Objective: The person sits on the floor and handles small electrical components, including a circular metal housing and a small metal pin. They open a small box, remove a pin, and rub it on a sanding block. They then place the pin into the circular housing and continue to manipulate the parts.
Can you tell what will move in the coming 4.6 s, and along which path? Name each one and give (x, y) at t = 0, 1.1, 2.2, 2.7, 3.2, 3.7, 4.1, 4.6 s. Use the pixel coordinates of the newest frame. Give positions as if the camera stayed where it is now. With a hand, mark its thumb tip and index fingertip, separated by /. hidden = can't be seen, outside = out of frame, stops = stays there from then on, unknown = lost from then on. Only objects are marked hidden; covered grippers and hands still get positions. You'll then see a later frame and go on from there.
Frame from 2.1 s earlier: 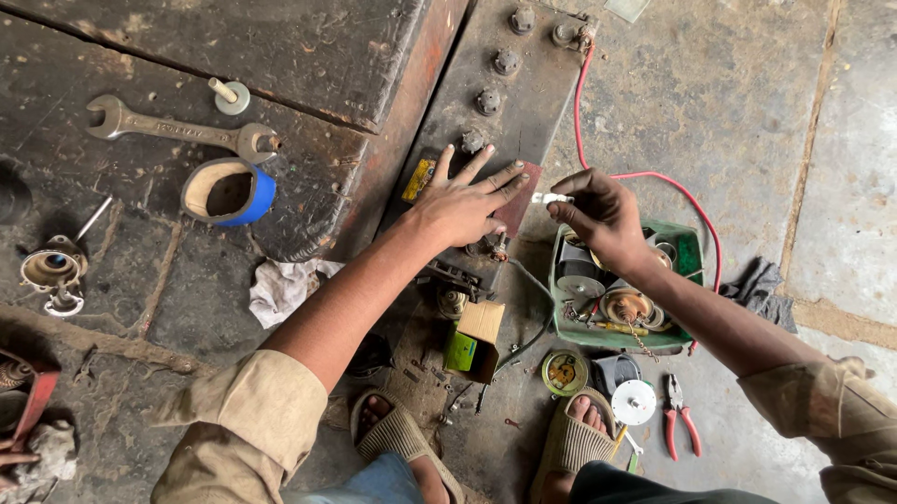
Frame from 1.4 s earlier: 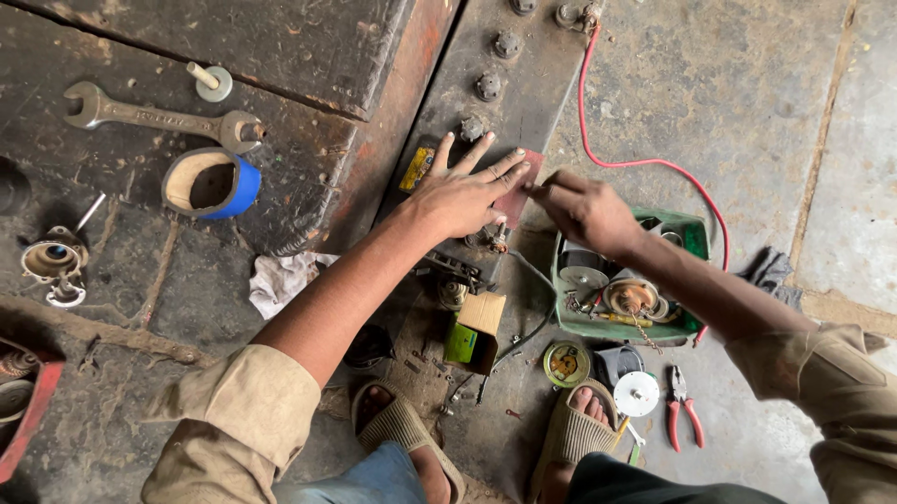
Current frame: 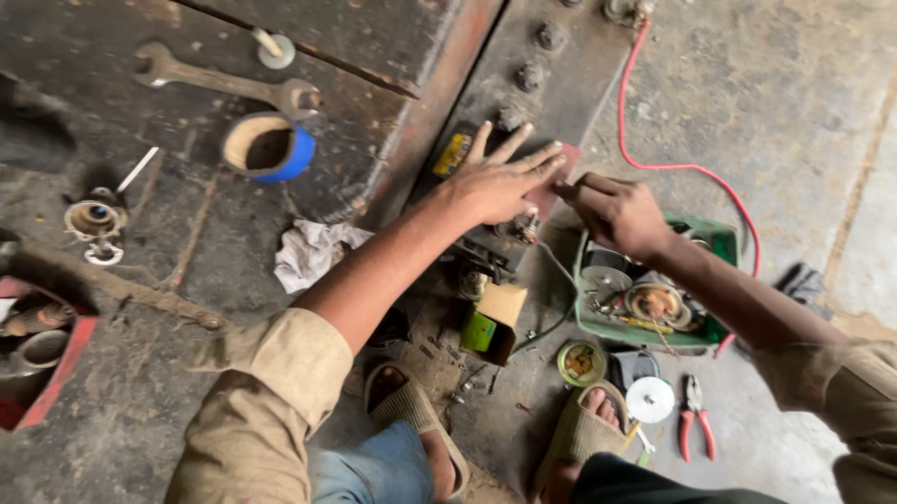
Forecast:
small flat metal pin (contact strip): (559, 189) hidden (560, 175) (556, 188) (577, 173) (592, 180) (596, 183) (556, 179)
right hand: (592, 201)/(566, 182) (581, 180)/(584, 156) (574, 195)/(570, 182) (584, 195)/(574, 189) (586, 186)/(585, 183) (603, 187)/(586, 191) (605, 188)/(592, 195) (576, 194)/(571, 183)

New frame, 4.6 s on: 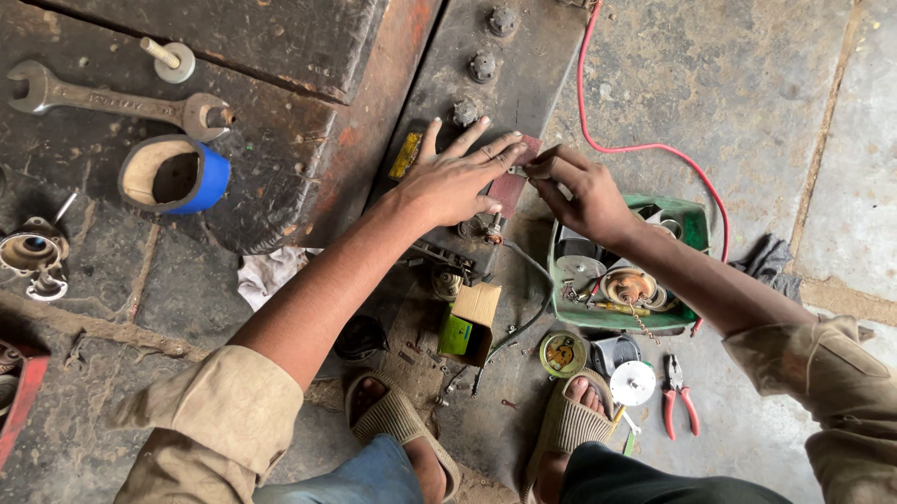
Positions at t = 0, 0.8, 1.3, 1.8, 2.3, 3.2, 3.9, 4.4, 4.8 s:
small flat metal pin (contact strip): (519, 171) (513, 176) hidden hidden hidden (511, 188) hidden hidden hidden

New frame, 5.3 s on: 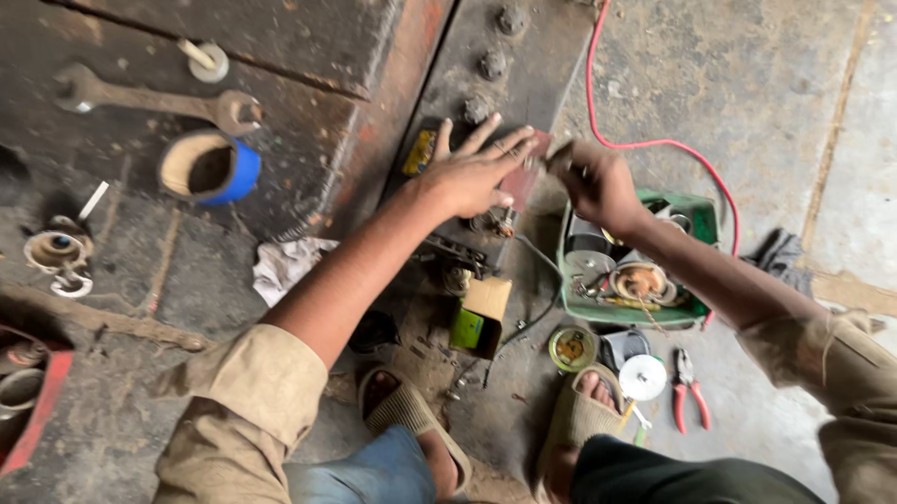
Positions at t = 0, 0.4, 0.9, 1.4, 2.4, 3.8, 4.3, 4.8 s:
right hand: (556, 176)/(552, 171) (555, 173)/(549, 169) (556, 172)/(546, 165) (545, 182)/(545, 173) (563, 184)/(551, 169) (554, 191)/(553, 184) (559, 168)/(557, 174) (544, 189)/(548, 182)

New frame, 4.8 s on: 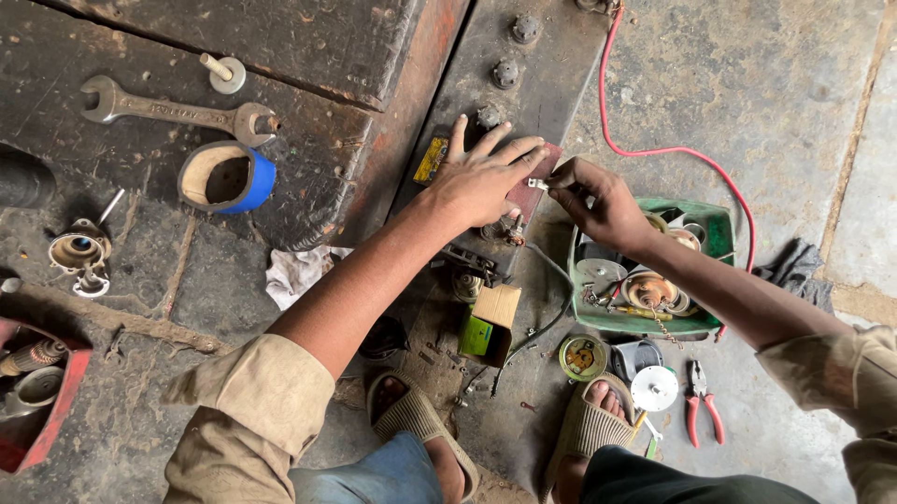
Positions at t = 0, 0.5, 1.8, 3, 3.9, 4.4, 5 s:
small flat metal pin (contact strip): (538, 183) hidden (553, 190) (589, 221) (574, 219) (565, 209) (562, 175)
right hand: (556, 196)/(560, 189) (564, 183)/(561, 180) (570, 196)/(566, 194) (598, 216)/(585, 215) (599, 222)/(598, 220) (591, 227)/(594, 225) (573, 183)/(570, 176)

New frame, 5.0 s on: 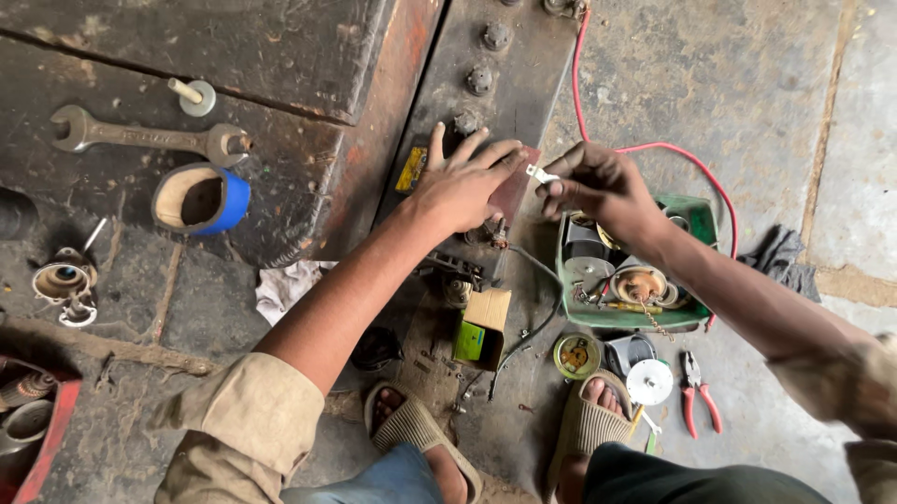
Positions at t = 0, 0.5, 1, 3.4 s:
small flat metal pin (contact strip): (541, 175) (524, 174) (523, 178) (515, 335)
left hand: (494, 216)/(519, 151) (495, 220)/(519, 152) (492, 220)/(518, 152) (499, 199)/(471, 184)
right hand: (552, 182)/(549, 175) (538, 179)/(537, 187) (539, 177)/(540, 191) (526, 345)/(529, 327)

